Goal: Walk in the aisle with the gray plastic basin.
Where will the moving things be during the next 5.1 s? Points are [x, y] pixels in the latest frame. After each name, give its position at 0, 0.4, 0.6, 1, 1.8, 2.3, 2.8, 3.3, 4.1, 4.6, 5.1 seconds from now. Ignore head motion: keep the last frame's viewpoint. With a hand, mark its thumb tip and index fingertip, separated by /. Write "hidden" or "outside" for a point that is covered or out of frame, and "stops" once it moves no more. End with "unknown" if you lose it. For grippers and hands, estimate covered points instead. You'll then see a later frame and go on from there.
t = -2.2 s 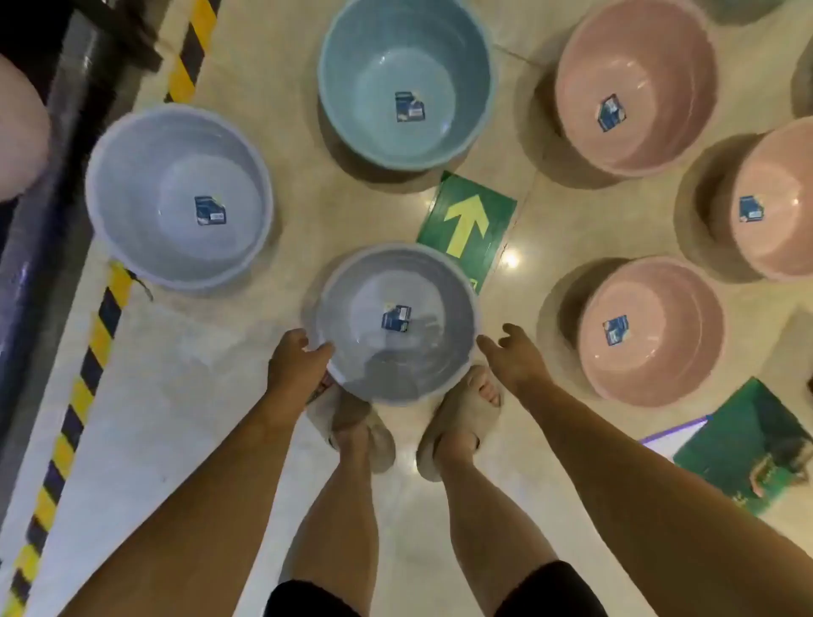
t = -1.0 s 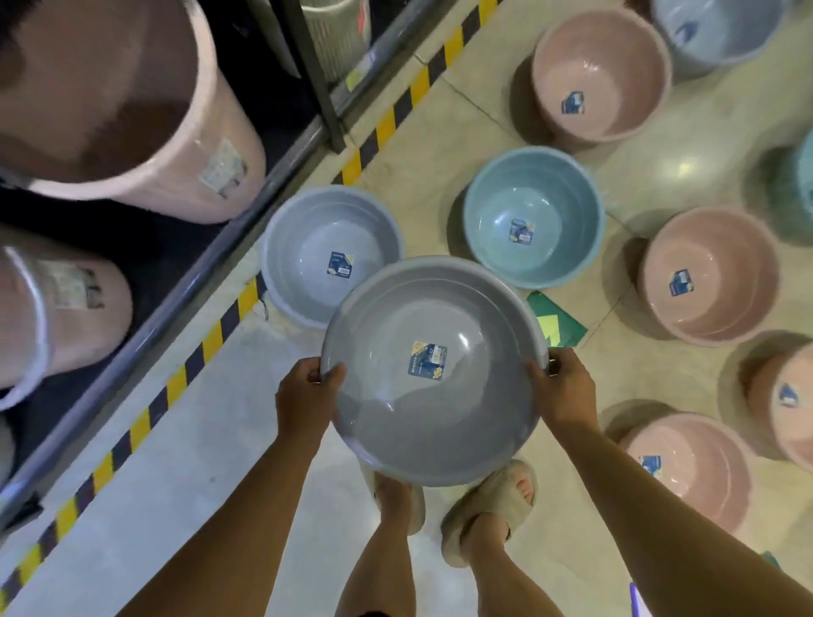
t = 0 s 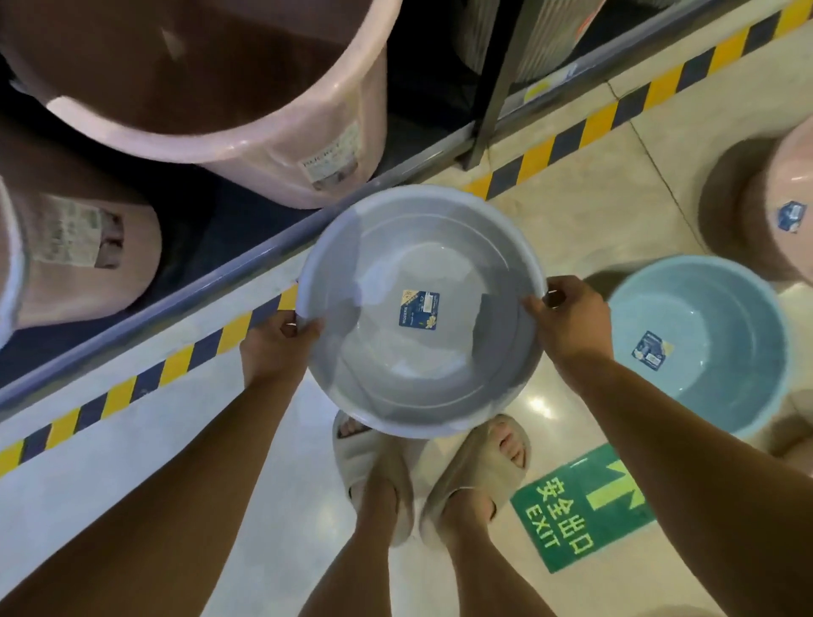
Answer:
gray plastic basin: [422, 312] [408, 308] [410, 307] [418, 325] [757, 419] outside outside [758, 345] [724, 353] outside outside
left hand: [319, 317]/[307, 336] [326, 311]/[311, 318] [333, 311]/[325, 325] [334, 317]/[325, 332] [597, 319]/[544, 338] outside/[775, 271] [804, 226]/[764, 220] [682, 268]/[664, 266] [669, 277]/[641, 278] outside outside
right hand: [529, 295]/[537, 286] [494, 289]/[499, 281] [495, 294]/[501, 285] [508, 317]/[513, 320] outside outside outside [812, 419]/[793, 431] [778, 424]/[763, 434] outside outside

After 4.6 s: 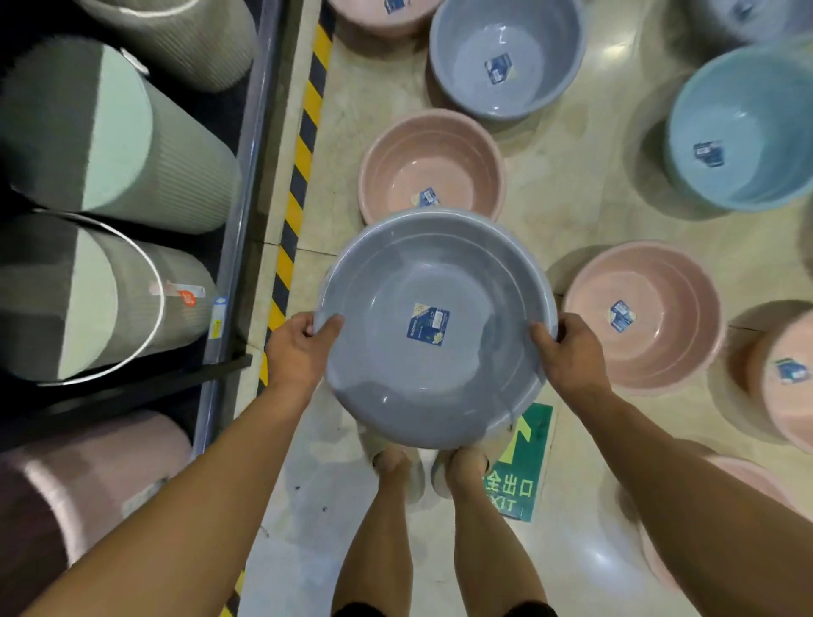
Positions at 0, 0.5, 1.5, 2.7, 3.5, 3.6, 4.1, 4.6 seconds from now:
gray plastic basin: [436, 328] [436, 265] [425, 158] [438, 153] outside outside outside [511, 29]
left hand: [336, 315]/[328, 338] [322, 258]/[322, 269] [351, 151]/[348, 168] [363, 147]/[356, 162] outside outside outside/[431, 1] [440, 42]/[436, 61]
right hand: [535, 321]/[542, 329] [554, 238]/[559, 247] [502, 152]/[504, 172] [516, 144]/[521, 154] outside outside outside [582, 12]/[579, 27]

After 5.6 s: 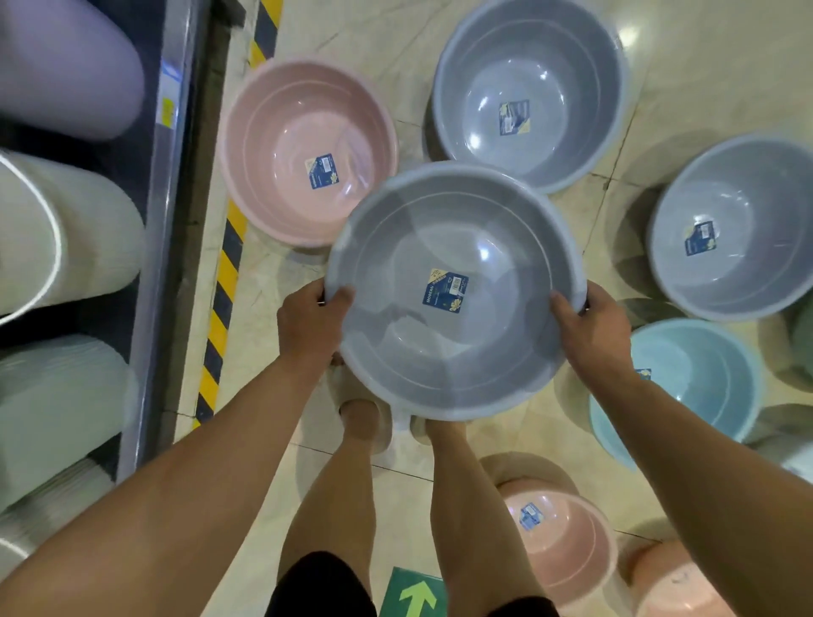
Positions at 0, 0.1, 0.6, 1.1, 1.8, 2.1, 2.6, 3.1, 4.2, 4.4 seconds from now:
gray plastic basin: [456, 290] [450, 279] [333, 190] [257, 133] [299, 158] [300, 160] [300, 93] outside [544, 61] [527, 84]
left hand: [348, 285]/[348, 306] [333, 277]/[329, 301] [200, 211]/[201, 231] [150, 156]/[153, 171] [224, 183]/[225, 197] [226, 181]/[222, 191] [189, 103]/[185, 120] outside [462, 16]/[452, 22] [451, 46]/[441, 53]
right hand: [558, 293]/[559, 296] [563, 277]/[562, 277] [463, 148]/[462, 148] [360, 99]/[366, 101] [362, 131]/[368, 129] [368, 133]/[370, 127] [409, 62]/[418, 65] outside/[597, 9] [627, 109]/[613, 131] [605, 126]/[595, 141]

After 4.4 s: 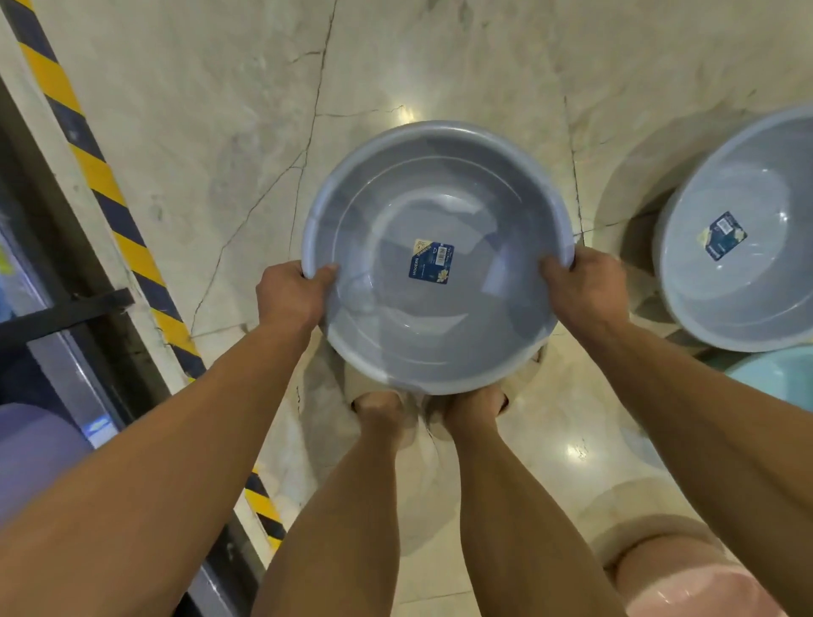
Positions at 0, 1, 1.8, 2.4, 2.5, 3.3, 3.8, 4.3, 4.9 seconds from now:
gray plastic basin: [438, 257] [524, 291] outside outside outside [788, 232] outside outside outside
left hand: [334, 262]/[328, 280] [373, 244]/[367, 267] outside outside outside [721, 155]/[719, 161] outside/[809, 105] outside outside
right hand: [552, 257]/[549, 271] [690, 328]/[679, 349] outside outside outside outside outside outside outside

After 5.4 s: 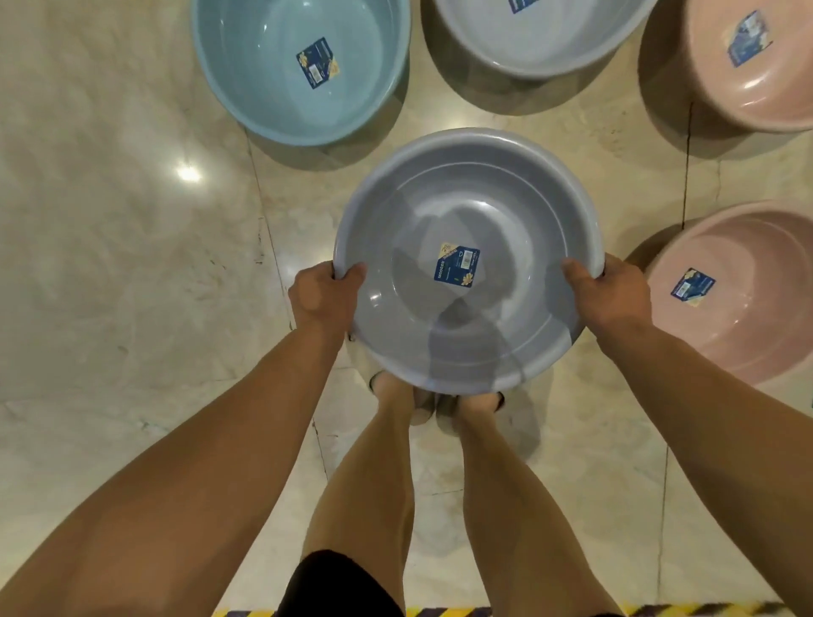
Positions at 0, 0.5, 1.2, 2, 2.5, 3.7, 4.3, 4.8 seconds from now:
gray plastic basin: [469, 261] [469, 259] [434, 222] [236, 49] outside [283, 15] outside outside
left hand: [358, 267]/[346, 292] [380, 258]/[375, 270] [311, 216]/[309, 227] [64, 84]/[75, 104] outside/[88, 13] [203, 53]/[190, 58] outside outside
right hand: [570, 257]/[572, 264] [552, 265]/[553, 268] [560, 218]/[561, 224] outside outside outside outside outside

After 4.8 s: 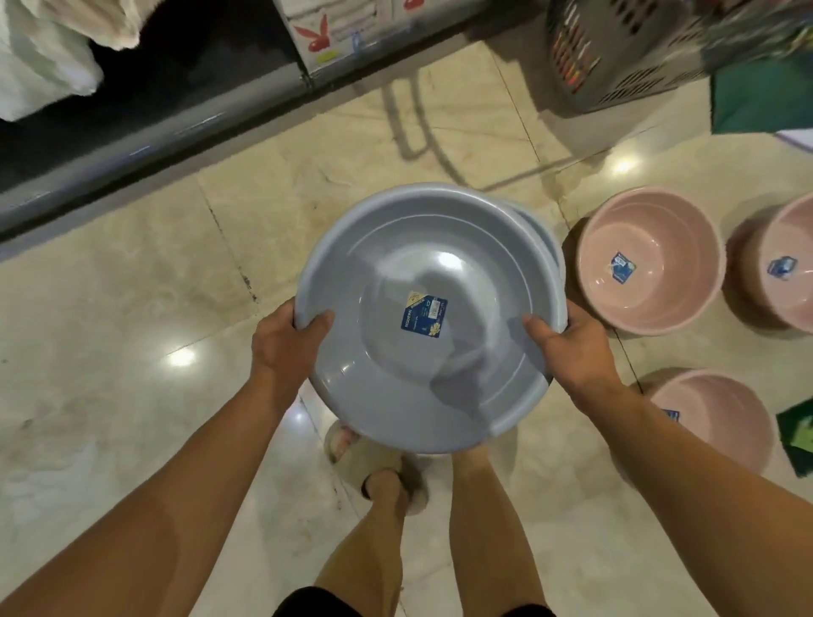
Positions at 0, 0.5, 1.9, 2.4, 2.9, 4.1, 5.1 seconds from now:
gray plastic basin: [431, 318] [506, 280] [498, 282] [620, 255] [722, 255] [667, 262] [767, 292]
left hand: [328, 311]/[324, 310] [421, 254]/[412, 249] [438, 252]/[433, 245] [547, 184]/[546, 177] [664, 175]/[656, 173] [631, 207]/[624, 202] [764, 217]/[733, 204]
right hand: [524, 314]/[530, 303] [591, 288]/[594, 280] [559, 304]/[565, 302] [701, 309]/[701, 304] [788, 322]/[791, 320] [707, 310]/[705, 309] [801, 372]/[802, 371]

